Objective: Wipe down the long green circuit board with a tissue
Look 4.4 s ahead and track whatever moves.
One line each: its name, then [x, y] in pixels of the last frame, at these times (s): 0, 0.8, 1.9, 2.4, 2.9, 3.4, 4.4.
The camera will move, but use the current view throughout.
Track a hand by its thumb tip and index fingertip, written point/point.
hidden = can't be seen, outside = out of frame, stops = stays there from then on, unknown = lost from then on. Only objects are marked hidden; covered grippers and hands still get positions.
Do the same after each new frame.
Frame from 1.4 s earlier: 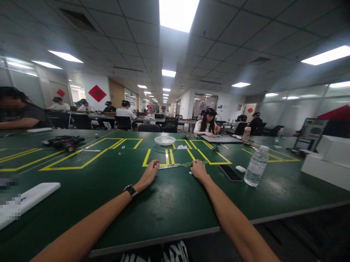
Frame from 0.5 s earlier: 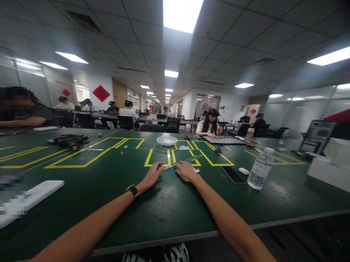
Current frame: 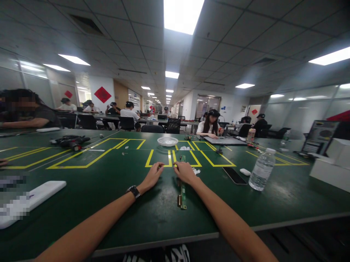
long green circuit board: [183, 183] [173, 187] [168, 186] [166, 188] [163, 195] [163, 199] [161, 202]
white ribbon cable with blue tip: [197, 171] [197, 171] [197, 171] [195, 179] [192, 182] [194, 185] [183, 185]
left hand: [163, 167]/[165, 165] [166, 178]/[172, 169] [162, 164]/[164, 167] [162, 164]/[161, 167] [164, 165]/[164, 166] [166, 166]/[167, 166] [168, 167]/[169, 167]
right hand: [175, 167]/[174, 164] [170, 175]/[176, 170] [164, 174]/[163, 169] [193, 168]/[197, 168] [187, 173]/[192, 169] [187, 174]/[190, 171] [171, 172]/[170, 173]

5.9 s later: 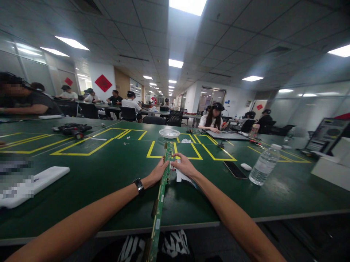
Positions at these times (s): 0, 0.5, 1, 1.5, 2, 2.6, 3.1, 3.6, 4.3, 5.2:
long green circuit board: [162, 191] [164, 192] [163, 189] [164, 188] [165, 187] [164, 184] [165, 182] [166, 180] [165, 178] [173, 167]
white ribbon cable with blue tip: [184, 177] [186, 177] [185, 178] [185, 178] [185, 179] [190, 174] [190, 174] [196, 174] [202, 168] [200, 172]
left hand: [170, 160]/[171, 156] [172, 160]/[174, 157] [171, 160]/[173, 160] [172, 161]/[173, 161] [171, 160]/[172, 160] [174, 174]/[178, 166] [173, 173]/[177, 166] [173, 174]/[177, 167] [167, 159]/[170, 158] [173, 172]/[176, 169]
right hand: [171, 163]/[172, 157] [175, 155]/[175, 155] [212, 155]/[215, 157] [203, 151]/[203, 152] [171, 165]/[172, 168] [180, 162]/[180, 160] [182, 165]/[182, 156] [191, 163]/[189, 158] [177, 168]/[175, 169] [193, 162]/[197, 160]

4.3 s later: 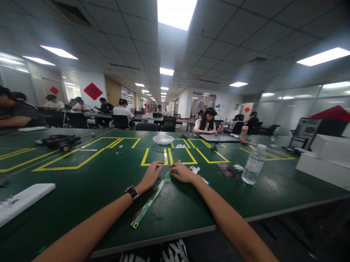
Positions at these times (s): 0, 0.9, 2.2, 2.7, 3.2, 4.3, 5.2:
long green circuit board: [160, 186] [169, 174] [171, 190] [183, 191] [183, 190] [155, 191] [156, 195]
white ribbon cable with blue tip: [197, 172] [195, 177] [198, 175] [198, 175] [198, 175] [195, 177] [178, 188]
left hand: [162, 166]/[165, 164] [168, 178]/[171, 176] [167, 172]/[169, 171] [165, 171]/[167, 169] [169, 172]/[171, 170] [164, 165]/[163, 169] [164, 165]/[166, 168]
right hand: [172, 175]/[170, 175] [188, 167]/[192, 164] [171, 175]/[168, 168] [174, 177]/[171, 166] [171, 172]/[169, 162] [189, 170]/[192, 169] [166, 170]/[169, 172]

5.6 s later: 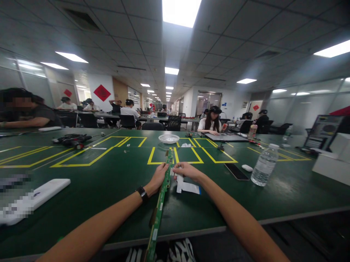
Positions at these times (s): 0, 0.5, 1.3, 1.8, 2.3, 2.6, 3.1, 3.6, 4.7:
long green circuit board: [162, 194] [164, 193] [164, 195] [164, 195] [164, 196] [163, 197] [163, 197] [180, 172] [185, 160]
white ribbon cable with blue tip: [186, 186] [187, 185] [187, 184] [187, 184] [187, 184] [186, 185] [187, 185] [200, 176] [205, 169]
left hand: [170, 164]/[171, 167] [171, 166]/[172, 168] [171, 164]/[171, 166] [171, 165]/[171, 167] [170, 165]/[170, 168] [171, 165]/[171, 168] [170, 167]/[171, 166] [160, 160]/[159, 158] [162, 162]/[164, 161]
right hand: [173, 170]/[174, 172] [172, 171]/[174, 172] [173, 170]/[174, 171] [173, 170]/[174, 171] [173, 170]/[174, 171] [171, 171]/[173, 172] [170, 172]/[173, 172] [195, 163]/[196, 164] [188, 164]/[186, 160]

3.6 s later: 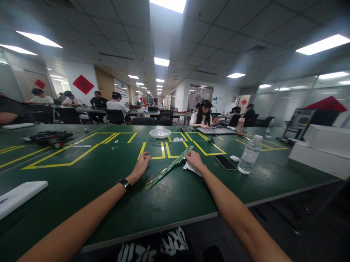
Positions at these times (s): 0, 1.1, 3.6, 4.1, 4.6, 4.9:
long green circuit board: [171, 166] [177, 154] [157, 169] [155, 171] [153, 174] [149, 183]
white ribbon cable with blue tip: [191, 168] [196, 162] [198, 163] [179, 171] [179, 172] [176, 173]
left hand: [150, 155]/[150, 153] [153, 156]/[155, 156] [157, 160]/[159, 161] unknown
right hand: [186, 156]/[188, 157] [179, 157]/[177, 154] [182, 161]/[184, 157] [181, 165]/[180, 162] [172, 164]/[173, 160] [165, 165]/[166, 165]

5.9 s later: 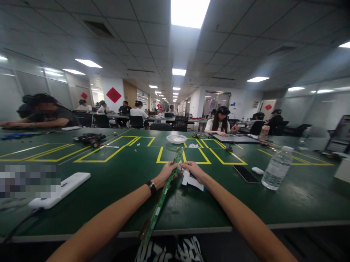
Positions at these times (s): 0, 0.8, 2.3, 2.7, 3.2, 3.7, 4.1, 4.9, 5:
long green circuit board: [166, 188] [168, 187] [168, 189] [168, 189] [169, 189] [172, 190] [173, 189] [184, 175] [184, 175]
white ribbon cable with blue tip: [191, 180] [192, 180] [193, 180] [193, 181] [193, 181] [193, 180] [195, 181] [202, 176] [202, 175]
right hand: [181, 165]/[182, 168] [182, 166]/[182, 168] [182, 166]/[182, 169] [182, 166]/[181, 168] [182, 167]/[182, 169] [181, 168]/[182, 170] [183, 166]/[184, 171] [201, 167]/[200, 166] [202, 167]/[200, 166]

